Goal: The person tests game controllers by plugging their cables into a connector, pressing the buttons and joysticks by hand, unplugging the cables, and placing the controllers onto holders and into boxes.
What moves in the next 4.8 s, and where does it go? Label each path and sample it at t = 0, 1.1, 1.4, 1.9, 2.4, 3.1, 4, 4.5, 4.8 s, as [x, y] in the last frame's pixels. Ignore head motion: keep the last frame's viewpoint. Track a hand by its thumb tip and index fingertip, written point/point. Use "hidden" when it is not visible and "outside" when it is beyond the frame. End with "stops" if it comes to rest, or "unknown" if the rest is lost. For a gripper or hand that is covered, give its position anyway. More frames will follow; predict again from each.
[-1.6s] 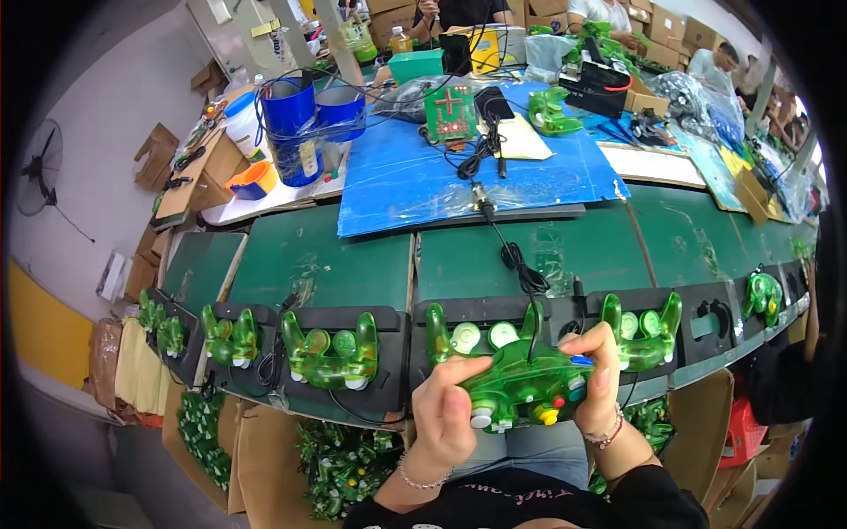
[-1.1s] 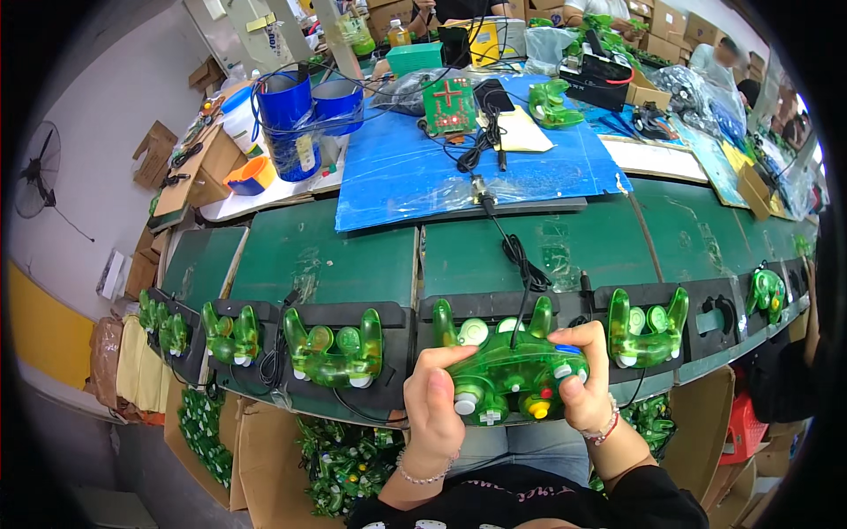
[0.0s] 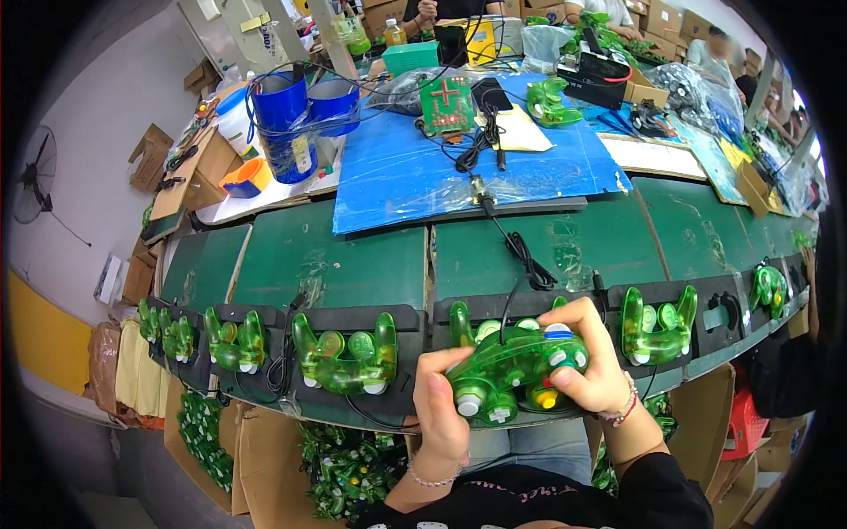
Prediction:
translucent green wired game controller: [516, 369] [511, 358] [513, 367] [531, 396] [763, 274] [747, 297] stops
translucent green wired game controller: [658, 337] [658, 337] [658, 337] [658, 337] [658, 337] [658, 337] [658, 337] [739, 339] [739, 319]
left hand: [426, 375]/[461, 354] [417, 348]/[458, 337] [428, 362]/[464, 343] [486, 395]/[465, 358] [633, 406]/[641, 351] [674, 440]/[706, 428] [665, 368]/[686, 328] [670, 362]/[694, 320] [674, 351]/[685, 300]
right hand: [540, 378]/[547, 322] [484, 217]/[509, 211] [485, 229]/[503, 228] [569, 437]/[558, 365] [762, 291]/[775, 277] [703, 404]/[718, 392] [605, 448]/[605, 453] unknown

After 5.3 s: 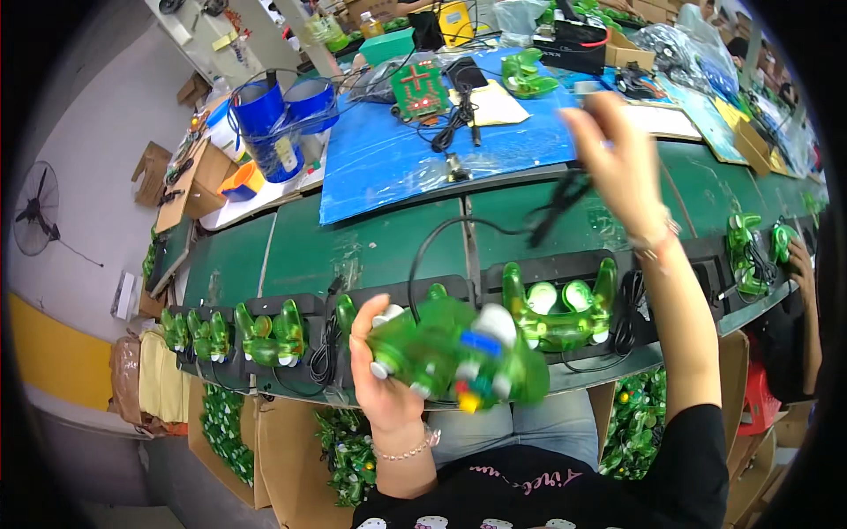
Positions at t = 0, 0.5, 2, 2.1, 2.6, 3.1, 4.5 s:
translucent green wired game controller: [453, 350] [390, 274] [395, 247] [422, 224] [473, 219] [462, 224] [507, 380]
left hand: [350, 337]/[379, 295] [323, 314]/[347, 282] [288, 291]/[313, 258] [297, 279]/[321, 248] [326, 274]/[355, 249] [332, 259]/[369, 241] [425, 393]/[440, 341]
right hand: [568, 127]/[584, 127] [469, 201]/[494, 194] [583, 220]/[450, 177] [543, 171]/[486, 149] [566, 166]/[546, 160] [528, 172]/[514, 160] [595, 433]/[608, 339]

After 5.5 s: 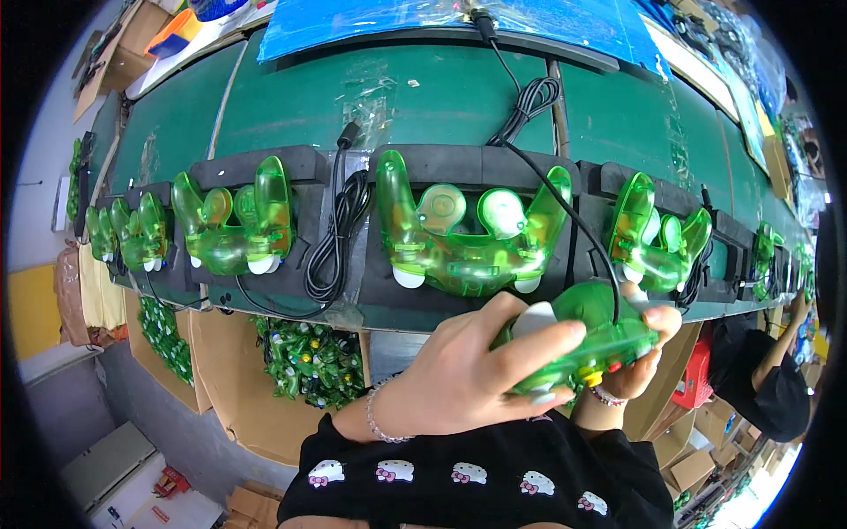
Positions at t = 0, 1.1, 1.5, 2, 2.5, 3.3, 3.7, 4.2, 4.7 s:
translucent green wired game controller: [586, 341] [540, 340] [512, 325] [499, 321] [487, 323] [419, 307] [406, 297] [387, 297] [423, 289]
left hand: [555, 399]/[569, 320] [498, 383]/[482, 294] [478, 370]/[461, 285] [469, 377]/[431, 262] [466, 386]/[424, 258] [410, 339]/[356, 249] [393, 329]/[339, 241] [367, 318]/[330, 234] [398, 312]/[347, 227]
right hand: [649, 369]/[646, 322] [527, 409]/[602, 301] [520, 389]/[580, 295] [506, 400]/[596, 303] [507, 400]/[593, 279] [450, 381]/[502, 266] [435, 379]/[490, 242] [421, 307]/[440, 105] [441, 105]/[455, 109]

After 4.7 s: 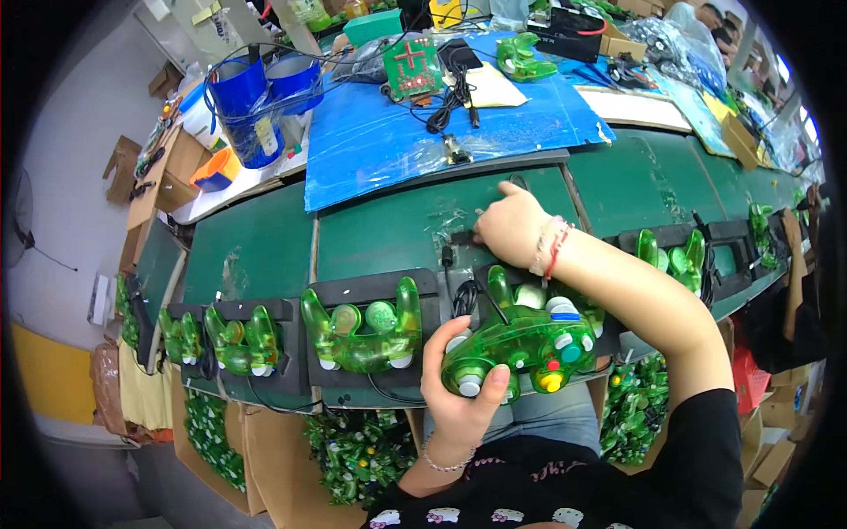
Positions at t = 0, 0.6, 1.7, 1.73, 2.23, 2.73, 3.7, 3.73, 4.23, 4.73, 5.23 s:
translucent green wired game controller: [519, 350] [662, 436] hidden hidden hidden hidden hidden hidden hidden hidden hidden
translucent green wired game controller: [672, 267] [672, 267] [705, 279] [707, 278] [638, 381] [519, 474] [461, 364] [461, 364] [468, 375] [433, 351] [445, 375]
left hand: [506, 369]/[455, 322] [619, 464]/[646, 441] [669, 309]/[686, 263] [669, 309]/[688, 263] [601, 391]/[598, 357] [443, 414]/[548, 395] [415, 392]/[450, 347] [415, 392]/[449, 347] [418, 403]/[452, 352] [434, 425]/[360, 315] [433, 410]/[368, 342]
right hand: [487, 224]/[497, 224] [678, 445]/[676, 390] unknown

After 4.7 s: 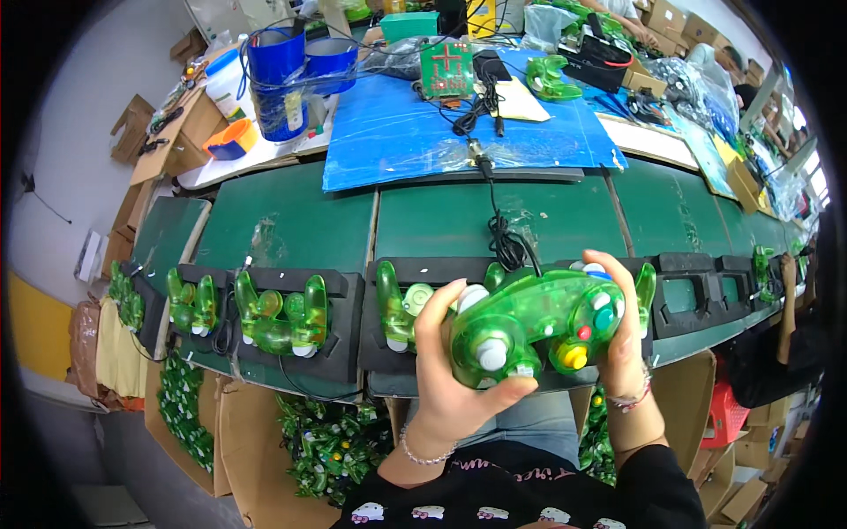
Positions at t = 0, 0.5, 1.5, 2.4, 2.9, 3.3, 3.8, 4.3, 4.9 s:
translucent green wired game controller: [536, 324] [536, 345] [520, 340] [499, 336] [496, 336] [492, 340] [485, 341] [489, 359] [441, 359]
left hand: [534, 385]/[461, 293] [522, 376]/[473, 317] [502, 375]/[440, 299] [498, 385]/[428, 299] [496, 388]/[419, 306] [491, 391]/[415, 301] [485, 390]/[409, 305] [501, 418]/[420, 354] [407, 380]/[385, 301]
right hand: [622, 340]/[589, 254] [583, 369]/[580, 299] [561, 398]/[589, 285] [559, 324]/[564, 279] [526, 344]/[556, 275] [553, 334]/[552, 284] [516, 367]/[547, 279] [506, 386]/[534, 278] [466, 416]/[520, 309]

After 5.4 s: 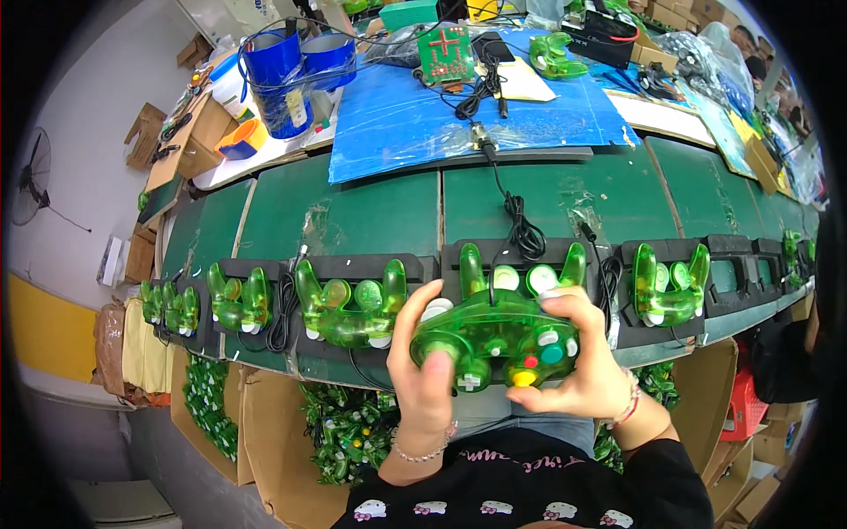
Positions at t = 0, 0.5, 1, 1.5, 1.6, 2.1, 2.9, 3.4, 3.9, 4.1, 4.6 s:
translucent green wired game controller: [495, 339] [490, 332] [486, 325] [476, 330] [491, 329] [461, 325] [489, 314] [674, 401] hidden hidden hidden
translucent green wired game controller: [668, 296] [668, 296] [668, 296] [668, 296] [668, 296] [668, 296] [668, 296] [668, 296] [668, 296] [668, 296] [730, 306]
left hand: [443, 346]/[433, 288] [476, 355]/[427, 288] [485, 369]/[425, 294] [480, 375]/[414, 298] [497, 385]/[428, 303] [467, 377]/[406, 296] [459, 336]/[420, 285] [606, 438]/[634, 384] [657, 366]/[684, 329] [672, 344]/[694, 304] [667, 326]/[696, 289]
right hand: [514, 394]/[545, 301] [529, 384]/[529, 284] [518, 375]/[528, 276] [512, 385]/[506, 282] [527, 390]/[529, 257] [519, 392]/[493, 251] [504, 169]/[506, 194] [685, 429]/[706, 388] [689, 344]/[699, 335] [665, 325]/[682, 312] [697, 373]/[690, 363]

